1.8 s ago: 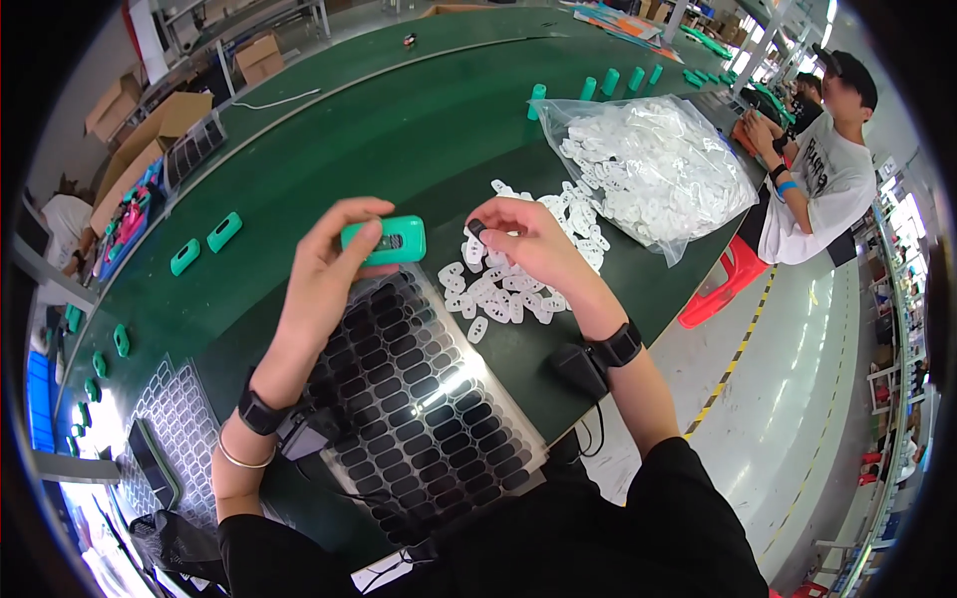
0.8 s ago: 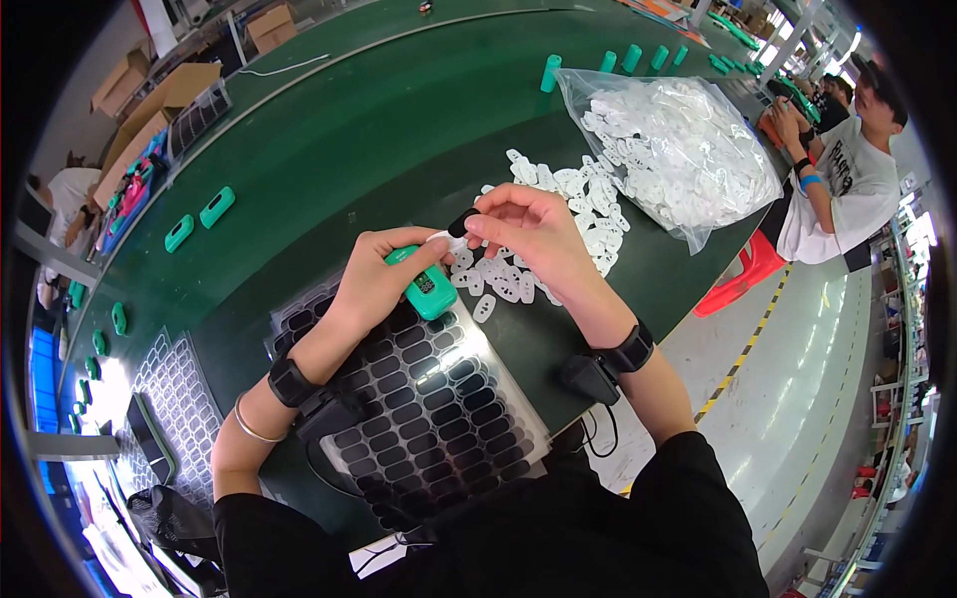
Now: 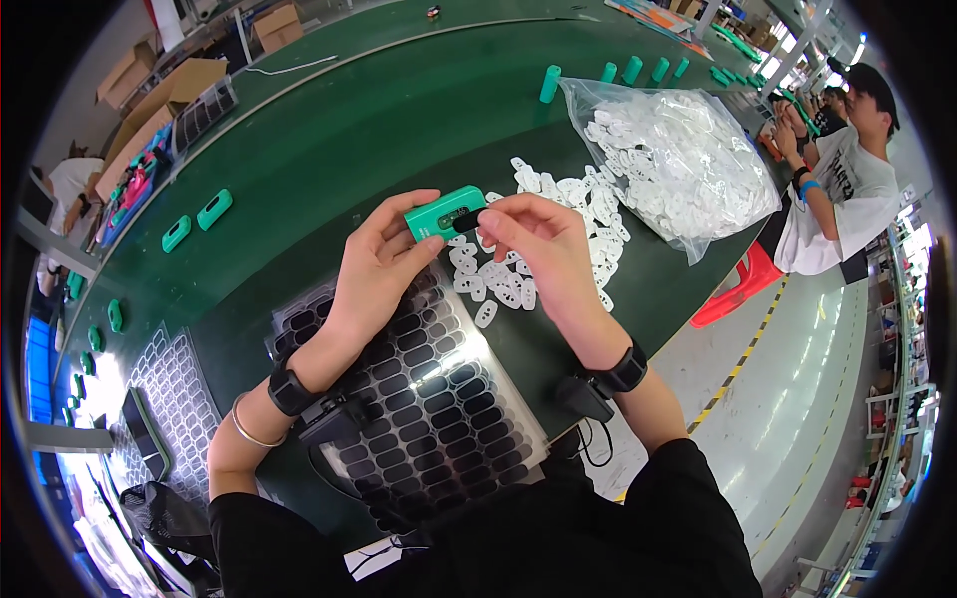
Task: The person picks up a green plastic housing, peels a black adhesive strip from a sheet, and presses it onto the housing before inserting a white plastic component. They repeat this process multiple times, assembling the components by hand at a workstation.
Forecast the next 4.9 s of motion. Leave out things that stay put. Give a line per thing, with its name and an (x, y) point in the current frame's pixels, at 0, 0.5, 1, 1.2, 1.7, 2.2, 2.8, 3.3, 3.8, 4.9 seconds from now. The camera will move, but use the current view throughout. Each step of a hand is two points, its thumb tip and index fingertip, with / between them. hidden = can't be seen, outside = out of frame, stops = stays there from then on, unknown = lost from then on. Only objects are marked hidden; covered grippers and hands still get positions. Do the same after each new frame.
green plastic housing: (446, 215) (446, 216) (440, 223) (437, 233) (447, 240) (416, 237) (461, 294) (450, 294) (458, 296) (439, 213)
white oval plastic insert: hidden hidden hidden hidden hidden hidden (484, 217) (465, 288) (466, 296) hidden
left hand: (440, 242)/(436, 198) (445, 252)/(438, 203) (444, 255)/(435, 209) (439, 258)/(434, 218) (441, 265)/(442, 227) (411, 261)/(411, 219) (444, 319)/(447, 287) (470, 317)/(469, 271) (466, 324)/(466, 288) (382, 249)/(382, 220)
right hand: (488, 217)/(481, 215) (477, 233)/(477, 228) (472, 235)/(476, 233) (470, 244)/(486, 243) (464, 257)/(455, 231) (488, 245)/(500, 235) (493, 229)/(495, 219) (480, 285)/(483, 274) (493, 330)/(489, 306) (475, 424)/(470, 392)

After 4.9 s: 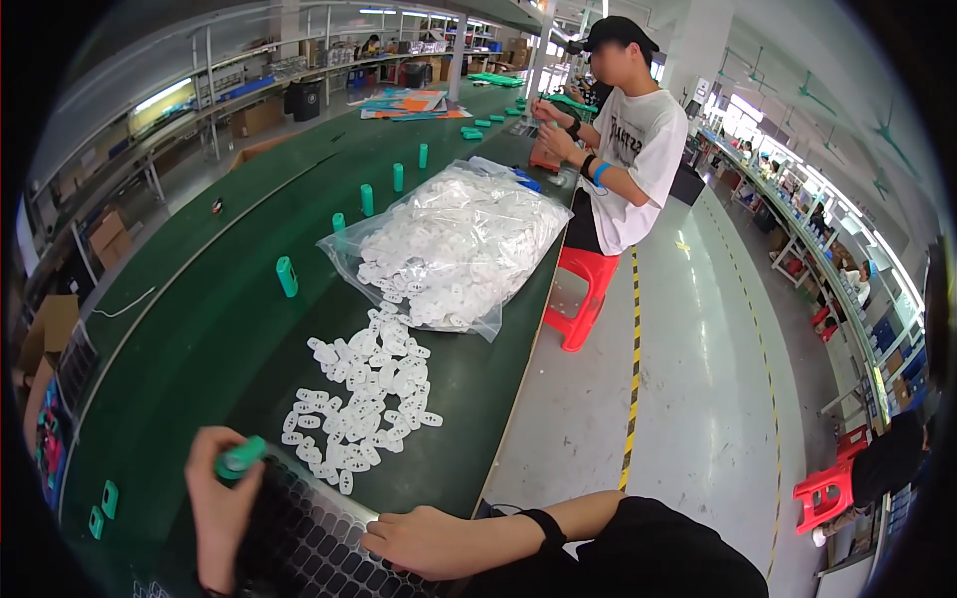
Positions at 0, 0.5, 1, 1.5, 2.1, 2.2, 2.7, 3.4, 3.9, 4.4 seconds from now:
green plastic housing: (239, 457) (131, 431) (114, 443) stops
green plastic housing: (286, 277) (286, 277) (286, 277) (264, 290) (245, 304) (243, 308) (297, 441) (299, 443) (305, 449) (311, 453)
left hand: (248, 467)/(235, 446) (123, 426)/(119, 425) (159, 366)/(142, 333) (297, 276)/(280, 244) (240, 317)/(235, 302) (238, 321)/(230, 299) (293, 454)/(279, 433) (306, 453)/(292, 430) (315, 460)/(302, 437) (321, 465)/(308, 442)
right hand: (402, 564)/(378, 544) (400, 566)/(377, 540) (402, 574)/(389, 553) (391, 571)/(374, 547) (389, 565)/(374, 536) (389, 565)/(375, 539) (389, 558)/(391, 540) (388, 521)/(385, 510) (388, 522)/(381, 514) (389, 519)/(374, 508)

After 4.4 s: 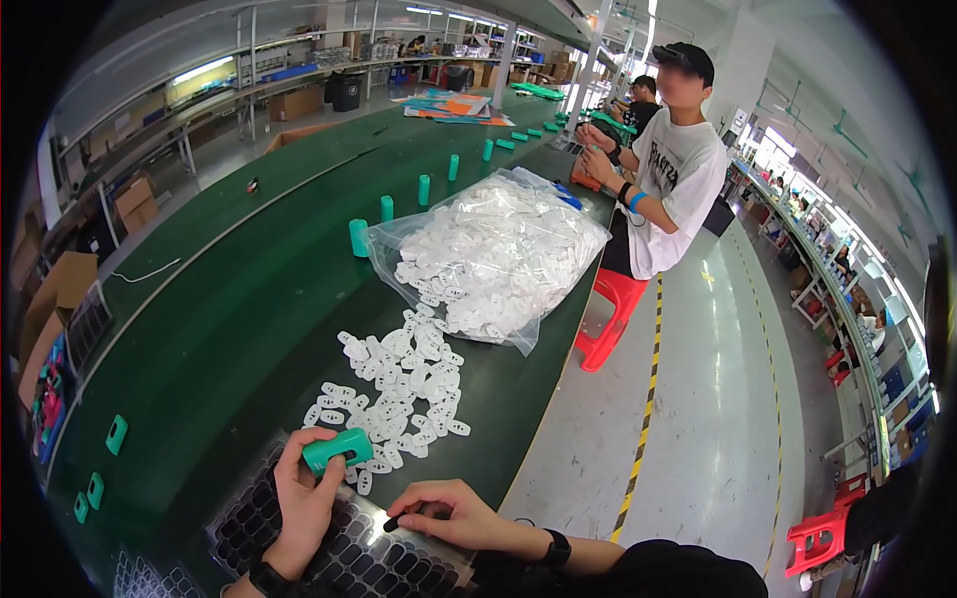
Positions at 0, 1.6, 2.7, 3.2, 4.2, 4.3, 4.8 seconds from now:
green plastic housing: (338, 450) (398, 489) (405, 504) (391, 509) (384, 498) stops
black oval adhesive strip: (393, 523) (405, 499) hidden hidden hidden hidden hidden
white oval plastic insert: hidden hidden hidden (430, 369) (385, 495) stops
left hand: (340, 461)/(329, 436) (405, 508)/(406, 475) (404, 527)/(410, 498) (403, 521)/(400, 492) (404, 509)/(395, 477) stops
right hand: (403, 522)/(389, 510) (419, 501)/(416, 486) (418, 512)/(403, 486) (446, 371)/(431, 371) (408, 490)/(404, 487) (414, 494)/(407, 493) (452, 480)/(413, 492)

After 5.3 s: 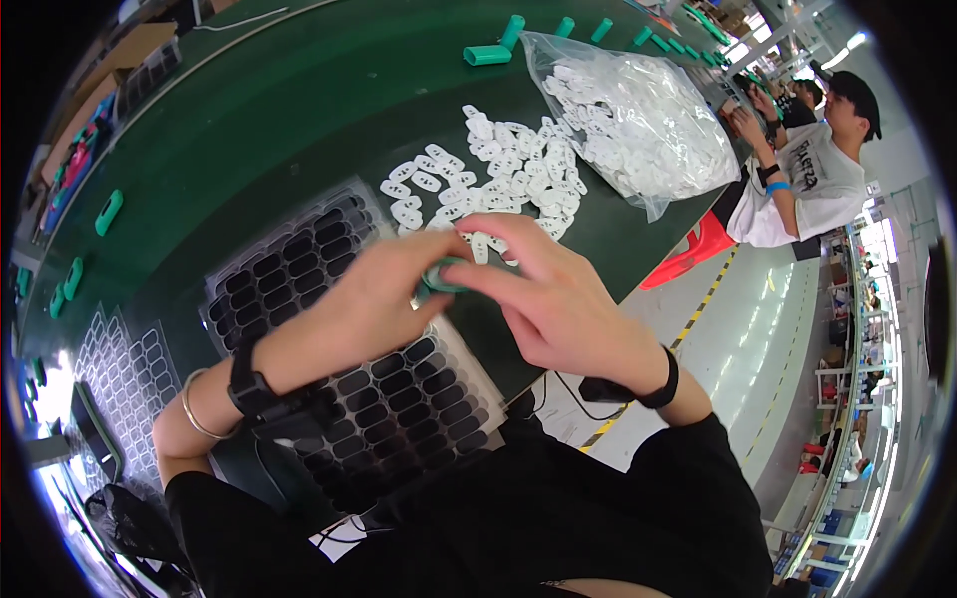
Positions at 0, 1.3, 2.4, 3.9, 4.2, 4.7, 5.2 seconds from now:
green plastic housing: (441, 278) (180, 164) (149, 166) stops
green plastic housing: (486, 55) (486, 55) (452, 60) (506, 251) (498, 288) (495, 290) (496, 302)
black oval adhesive strip: hidden hidden (455, 347) (513, 265) (506, 298) (502, 302) (498, 312)
left hand: (444, 293)/(457, 256) (176, 184)/(182, 150) (452, 71)/(472, 56) (492, 283)/(530, 227) (502, 309)/(523, 264) (490, 306)/(516, 274) (497, 320)/(517, 283)
right hand: (508, 300)/(465, 291) (471, 338)/(487, 332) (464, 348)/(454, 336) (542, 271)/(558, 223) (523, 303)/(521, 265) (516, 305)/(515, 277) (505, 315)/(509, 285)

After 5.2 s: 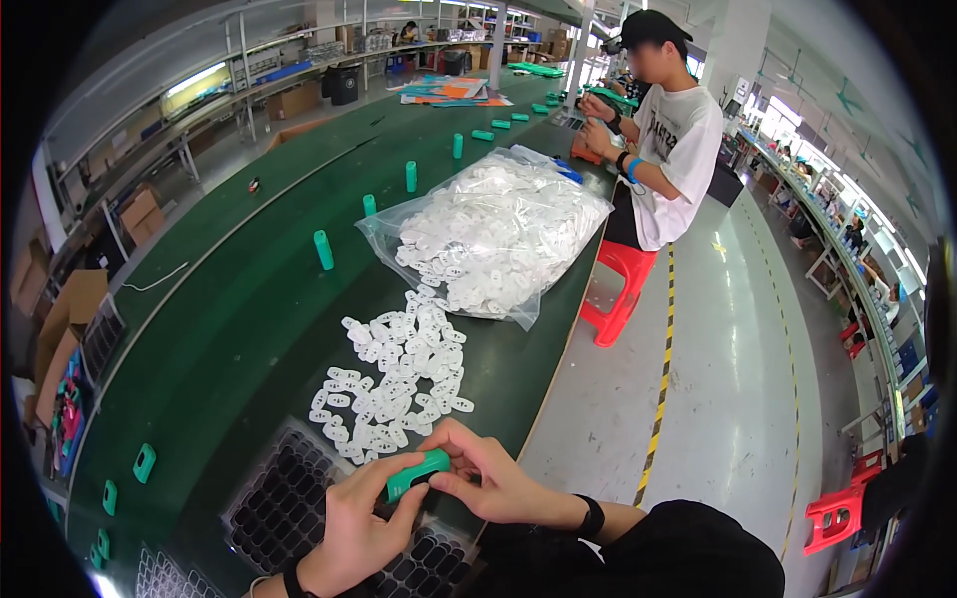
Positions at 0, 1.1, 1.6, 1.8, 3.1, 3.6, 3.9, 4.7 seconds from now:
green plastic housing: (417, 474) (416, 475) (413, 477) (411, 478) (422, 472) (246, 372) (149, 421) (137, 444)
white oval plastic insert: hidden (462, 402) (417, 472) (416, 474) (411, 469) hidden hidden hidden
left hand: (421, 488)/(417, 459) (430, 489)/(430, 461) (438, 490)/(436, 453) (437, 491)/(434, 458) (428, 490)/(422, 460) (237, 395)/(219, 346) (142, 419)/(134, 410) (311, 299)/(292, 257)
right hand: (431, 479)/(422, 457) (469, 411)/(472, 402) (436, 465)/(438, 463) (440, 472)/(433, 467) (455, 481)/(438, 470) (451, 560)/(425, 546) (442, 578)/(412, 566) (433, 565)/(417, 548)

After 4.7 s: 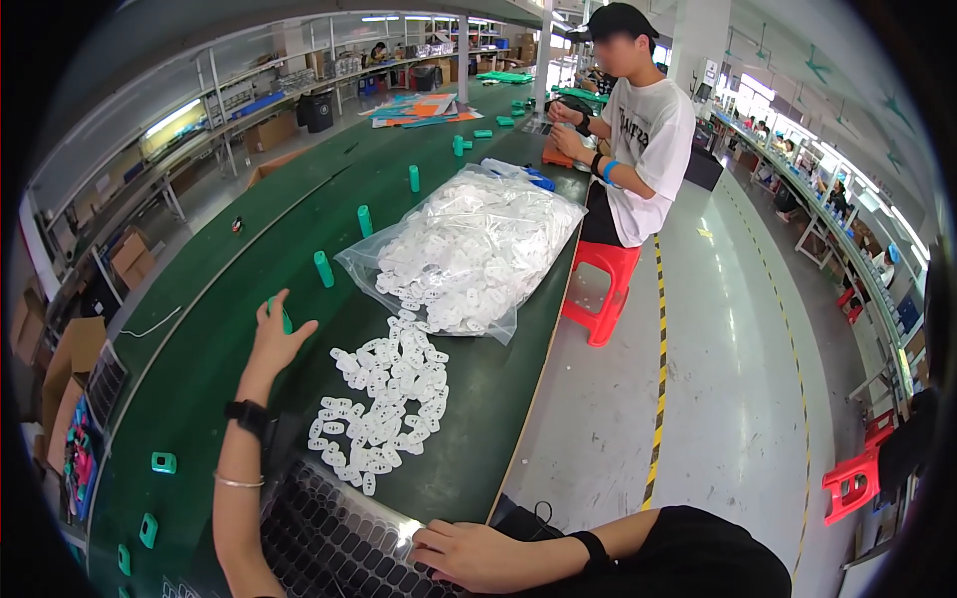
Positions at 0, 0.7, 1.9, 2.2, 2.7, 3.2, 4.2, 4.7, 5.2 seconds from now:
green plastic housing: (280, 315) (267, 329) (344, 496) (353, 515) (362, 520) (373, 531) (359, 517) (359, 524) (358, 531)
black oval adhesive strip: hidden (426, 564) (387, 529) (375, 517) (374, 526) (378, 536) hidden hidden hidden
white oval plastic insert: hidden hidden hidden hidden hidden hidden (428, 411) (425, 407) (454, 390)
left hand: (304, 329)/(282, 291) (263, 324)/(257, 308) (357, 508)/(353, 478) (368, 527)/(352, 494) (369, 531)/(358, 503) (376, 539)/(365, 511) (361, 527)/(359, 498) (365, 534)/(365, 508) (376, 539)/(371, 510)
right hand: (439, 574)/(422, 559) (439, 571)/(424, 552) (415, 536)/(418, 522) (390, 523)/(389, 510) (385, 529)/(381, 511) (383, 534)/(375, 509) (433, 422)/(425, 400) (438, 408)/(430, 398) (453, 399)/(453, 384)

